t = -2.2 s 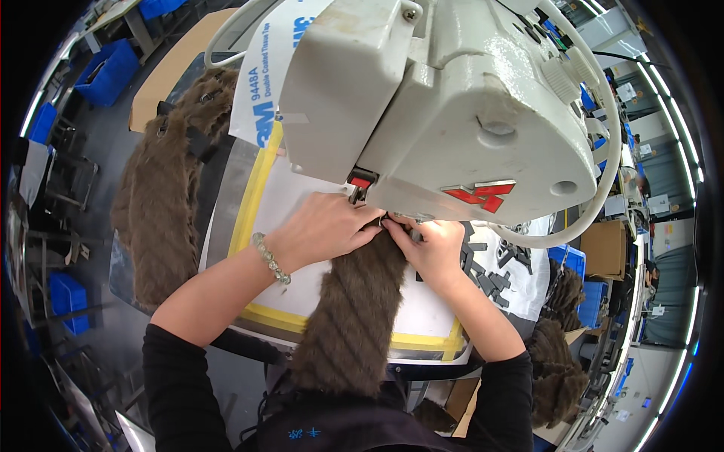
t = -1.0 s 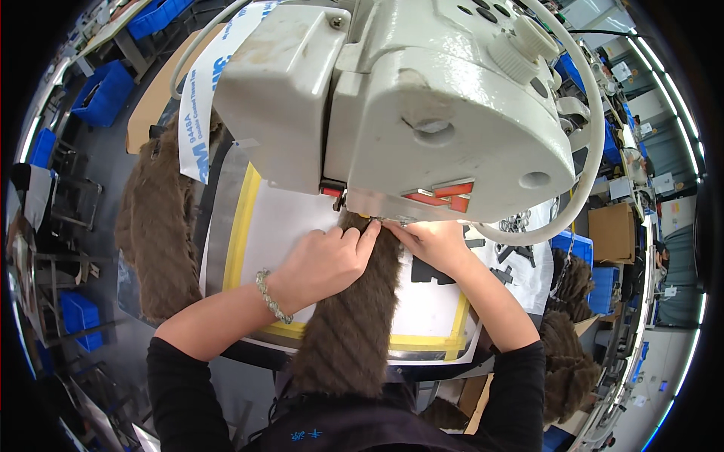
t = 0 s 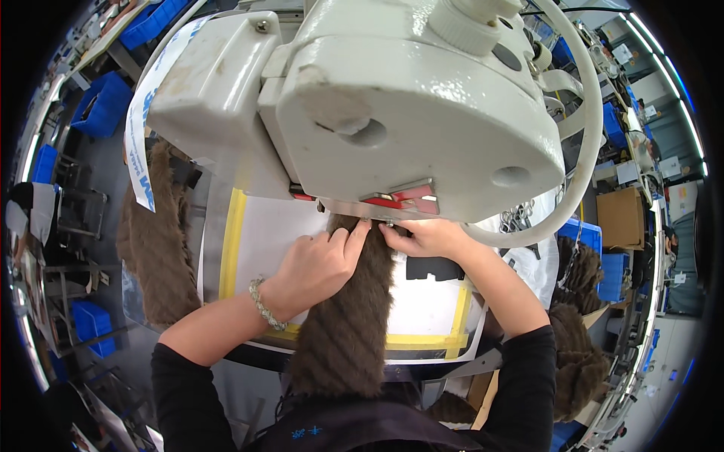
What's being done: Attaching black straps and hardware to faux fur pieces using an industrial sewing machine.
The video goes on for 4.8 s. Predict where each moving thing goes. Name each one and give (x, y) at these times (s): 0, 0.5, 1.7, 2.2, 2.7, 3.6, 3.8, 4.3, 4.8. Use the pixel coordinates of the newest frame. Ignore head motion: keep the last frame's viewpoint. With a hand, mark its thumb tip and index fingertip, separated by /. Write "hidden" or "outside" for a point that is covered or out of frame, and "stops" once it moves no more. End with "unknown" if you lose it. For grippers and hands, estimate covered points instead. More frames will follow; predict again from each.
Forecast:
brown faux fur piece with black strap and ring: (346, 311) (347, 311) (337, 299) (341, 299) (346, 325) (361, 365) (363, 364) (363, 365) (366, 352)
left hand: (341, 251)/(362, 221) (353, 251)/(363, 224) (358, 249)/(359, 209) (355, 254)/(358, 217) (322, 326)/(307, 258) (387, 367)/(381, 296) (391, 364)/(382, 290) (379, 324)/(384, 283) (381, 307)/(387, 271)
right hand: (387, 228)/(381, 215) (389, 233)/(377, 218) (384, 221)/(398, 218) (370, 236)/(383, 233) (390, 323)/(390, 289) (391, 344)/(395, 341) (394, 341)/(396, 336) (396, 342)/(390, 335) (404, 321)/(393, 322)

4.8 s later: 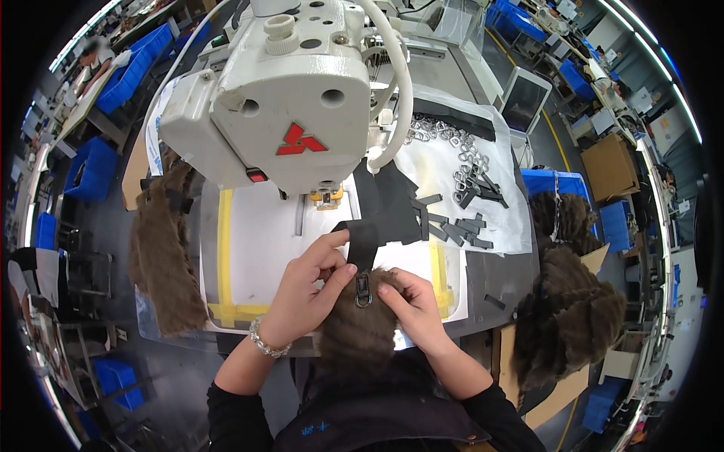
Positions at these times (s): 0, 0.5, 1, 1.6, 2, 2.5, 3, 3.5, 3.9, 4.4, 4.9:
brown faux fur piece with black strap and ring: (358, 328) (358, 324) (572, 342) (577, 302) stops
black fabric patch: hidden hidden hidden hidden (370, 193) (365, 214) (331, 211) (328, 206) (334, 207) (326, 208) hidden
left hand: (351, 271)/(347, 238) (371, 258)/(360, 257) (386, 265)/(393, 226) (368, 240)/(388, 208) (354, 226)/(377, 204) (356, 222)/(363, 207) (330, 240)/(337, 228) (333, 232)/(334, 213) (351, 260)/(346, 220) (347, 258)/(344, 218) (344, 284)/(352, 270)
right hand: (377, 283)/(371, 288) (368, 303)/(375, 293) (618, 340)/(629, 310) (633, 317)/(640, 320) (584, 279)/(600, 277) (374, 219)/(367, 201) (366, 216)/(357, 185) (367, 220)/(355, 205) (373, 219)/(359, 199) (369, 221)/(357, 196) (609, 174)/(604, 176)

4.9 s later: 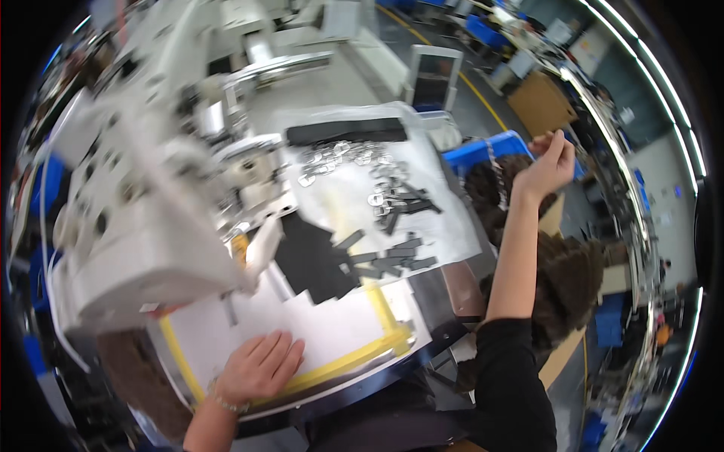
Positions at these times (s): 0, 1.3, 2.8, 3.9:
brown chevron faux fur piece: hidden (499, 212) (298, 411) (275, 442)
faux fur piece with black backing: hidden (496, 218) (300, 377) (203, 380)
left hand: (297, 355)/(298, 342) (289, 363)/(310, 346) (310, 416)/(247, 371) (135, 372)/(115, 349)
right hand: (551, 137)/(546, 140) (504, 200)/(492, 192) (335, 417)/(315, 407) (313, 412)/(298, 411)

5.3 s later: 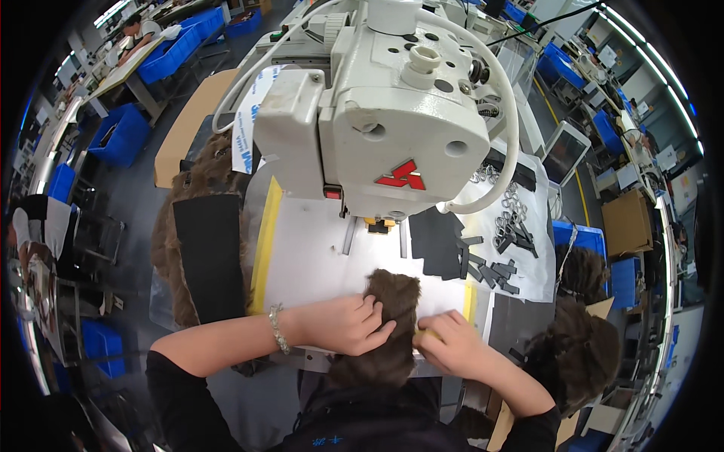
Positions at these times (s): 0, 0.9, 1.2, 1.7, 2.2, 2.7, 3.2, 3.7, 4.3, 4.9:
brown chevron faux fur piece: (382, 333) (377, 331) (376, 332) (379, 334) (376, 317) (374, 311) stops
left hand: (366, 332)/(387, 321) (362, 311)/(370, 299) (364, 306)/(368, 296) (368, 307)/(365, 298) (360, 275)/(366, 260) (357, 257)/(361, 247) (358, 251)/(358, 250) (356, 253)/(360, 249) (351, 252)/(347, 260) (347, 252)/(350, 250)
right hand: (427, 352)/(413, 338) (402, 309)/(386, 285) (399, 308)/(388, 288) (399, 311)/(391, 291) (394, 278)/(390, 264) (394, 263)/(391, 253) (399, 260)/(392, 250) (400, 258)/(394, 249) (405, 259)/(405, 258) (405, 264)/(408, 263)

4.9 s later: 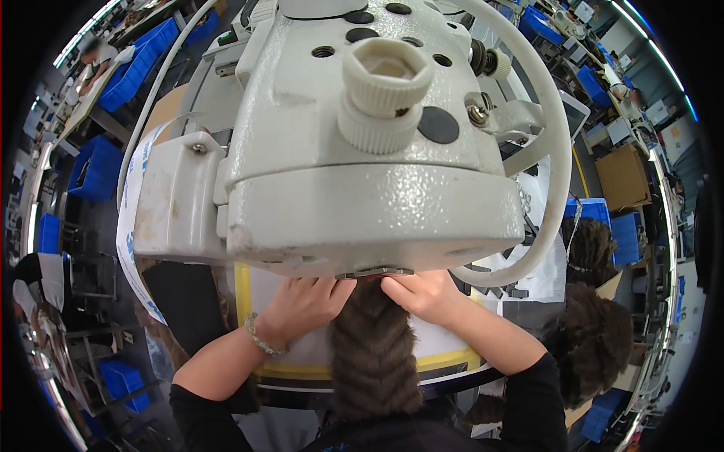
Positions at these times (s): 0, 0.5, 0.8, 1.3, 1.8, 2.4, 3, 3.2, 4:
short black strap with metal ring: hidden hidden hidden hidden hidden (476, 271) (486, 256) (475, 269) (397, 369)
left hand: (334, 282)/(337, 280) (333, 286)/(346, 264) (334, 278)/(341, 262) (334, 283)/(336, 280) (335, 282)/(339, 279) (334, 290)/(341, 275) (330, 280)/(331, 281) (325, 279)/(328, 278) (388, 381)/(390, 380)
right hand: (400, 286)/(404, 288) (391, 277)/(393, 278) (393, 283)/(394, 284) (400, 274)/(386, 256) (396, 284)/(386, 272) (395, 285)/(388, 273) (486, 268)/(488, 252) (468, 274)/(475, 257) (412, 369)/(417, 365)

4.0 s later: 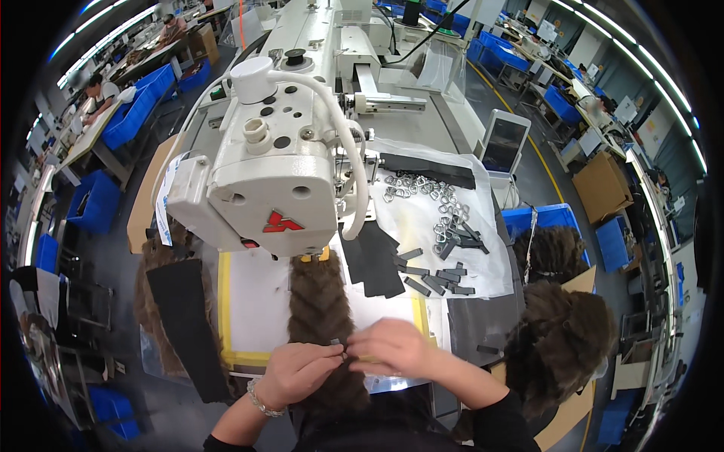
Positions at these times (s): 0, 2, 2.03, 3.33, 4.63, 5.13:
short black strap with metal ring: (340, 349) (334, 337) (333, 337) (318, 297) (339, 268) (322, 269)
left hand: (338, 366)/(337, 362) (329, 362)/(330, 354) (329, 362)/(330, 355) (306, 321)/(307, 317) (313, 298)/(320, 289) (311, 291)/(313, 283)
right hand: (357, 353)/(358, 346) (345, 330)/(338, 315) (345, 330)/(338, 315) (329, 304)/(322, 296) (339, 272)/(338, 263) (327, 275)/(327, 264)

